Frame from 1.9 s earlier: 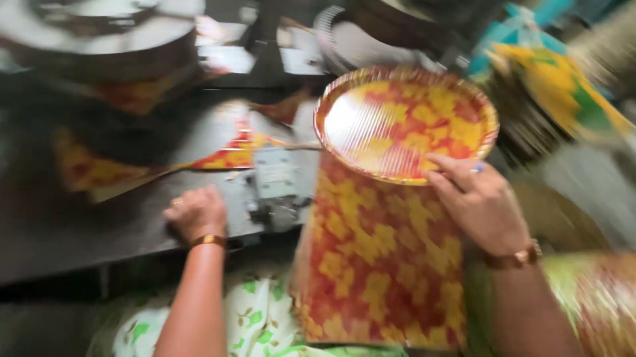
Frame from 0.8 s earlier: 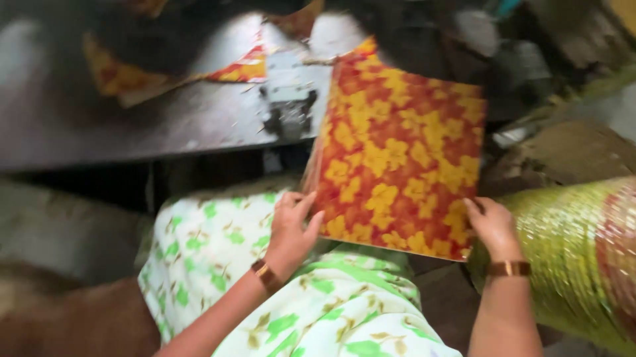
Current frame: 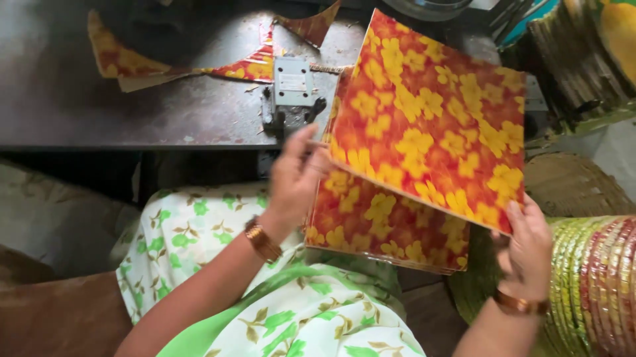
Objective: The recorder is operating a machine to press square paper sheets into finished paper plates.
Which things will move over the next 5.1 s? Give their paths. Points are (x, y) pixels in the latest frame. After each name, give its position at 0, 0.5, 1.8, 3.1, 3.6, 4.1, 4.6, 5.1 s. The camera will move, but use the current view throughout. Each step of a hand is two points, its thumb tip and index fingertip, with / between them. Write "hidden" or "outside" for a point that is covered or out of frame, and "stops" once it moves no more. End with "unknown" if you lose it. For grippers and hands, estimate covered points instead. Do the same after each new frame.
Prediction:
square floral paper sheet: (432, 121) outside (403, 6) stops
left hand: (322, 153)/(321, 129) (258, 152)/(219, 92) (257, 156)/(221, 94) (259, 152)/(221, 92) (260, 152)/(223, 92) (261, 152)/(224, 92) (259, 151)/(223, 91) (262, 149)/(227, 97)
right hand: (517, 204)/(512, 191) (457, 49)/(461, 38) unknown

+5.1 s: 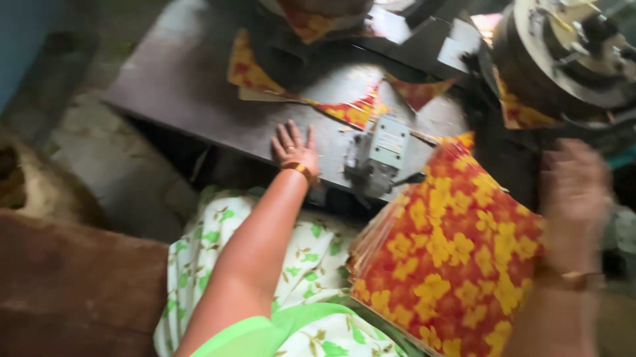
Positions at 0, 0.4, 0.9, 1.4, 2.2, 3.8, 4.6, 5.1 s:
curved floral paper trimming: (310, 24) (310, 24) (315, 45) (10, 164) hidden hidden hidden hidden
valve lever with black knob: (413, 178) (413, 136) (420, 137) (413, 139) (421, 132) (421, 133) (420, 201) (420, 201)
left hand: (319, 180)/(307, 122) (329, 107)/(323, 113) (302, 63)/(304, 60) (7, 199)/(11, 202) (302, 102)/(308, 93) (316, 26)/(318, 9) (328, 21)/(330, 24) (324, 19)/(324, 17)
right hand: (564, 168)/(569, 152) (411, 116)/(412, 117) (417, 116)/(418, 121) (408, 119)/(409, 126) (414, 112)/(418, 126) (413, 110)/(410, 111) unknown

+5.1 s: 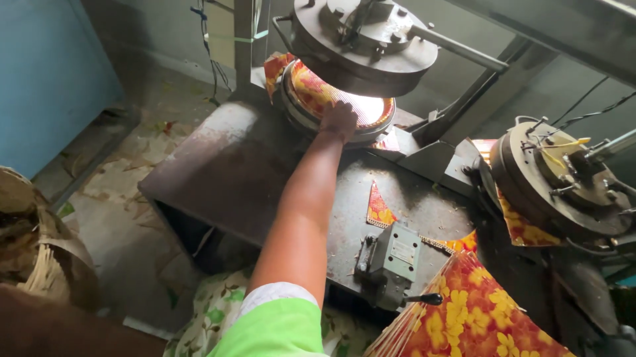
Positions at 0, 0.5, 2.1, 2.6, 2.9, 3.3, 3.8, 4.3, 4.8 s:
red and yellow floral paper plate: (340, 97) (335, 170) hidden hidden hidden hidden hidden hidden hidden
square floral paper sheet: (477, 322) (477, 322) (477, 322) (477, 322) (477, 322) (477, 322) outside outside (349, 184)
curved floral paper trimming: (275, 69) (275, 69) (77, 160) hidden hidden hidden hidden hidden hidden
left hand: (352, 119)/(353, 117) (333, 203)/(331, 176) (61, 188)/(64, 192) (181, 224)/(182, 221) outside/(361, 353) outside outside outside (254, 220)/(263, 219)

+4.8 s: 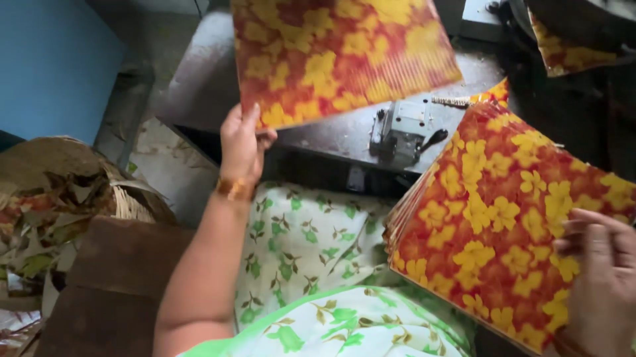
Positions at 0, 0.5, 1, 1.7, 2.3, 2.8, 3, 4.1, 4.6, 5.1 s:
square floral paper sheet: (338, 45) outside outside outside stops
valve lever with black knob: (438, 137) (438, 137) (425, 164) (423, 164) (417, 169) (413, 167) (413, 167) (406, 148) stops
left hand: (255, 105)/(264, 103) (293, 9)/(303, 23) (303, 9)/(314, 22) (304, 10)/(317, 33) (329, 107)/(328, 113) (336, 109)/(331, 114) (336, 108)/(331, 114) (332, 116)/(325, 114) stops
right hand: (602, 223)/(577, 220) (473, 132)/(466, 118) (414, 166)/(406, 162) (416, 163)/(410, 161) (413, 167)/(404, 164) (410, 167)/(400, 164) (409, 168)/(400, 165) (480, 143)/(496, 119) outside outside

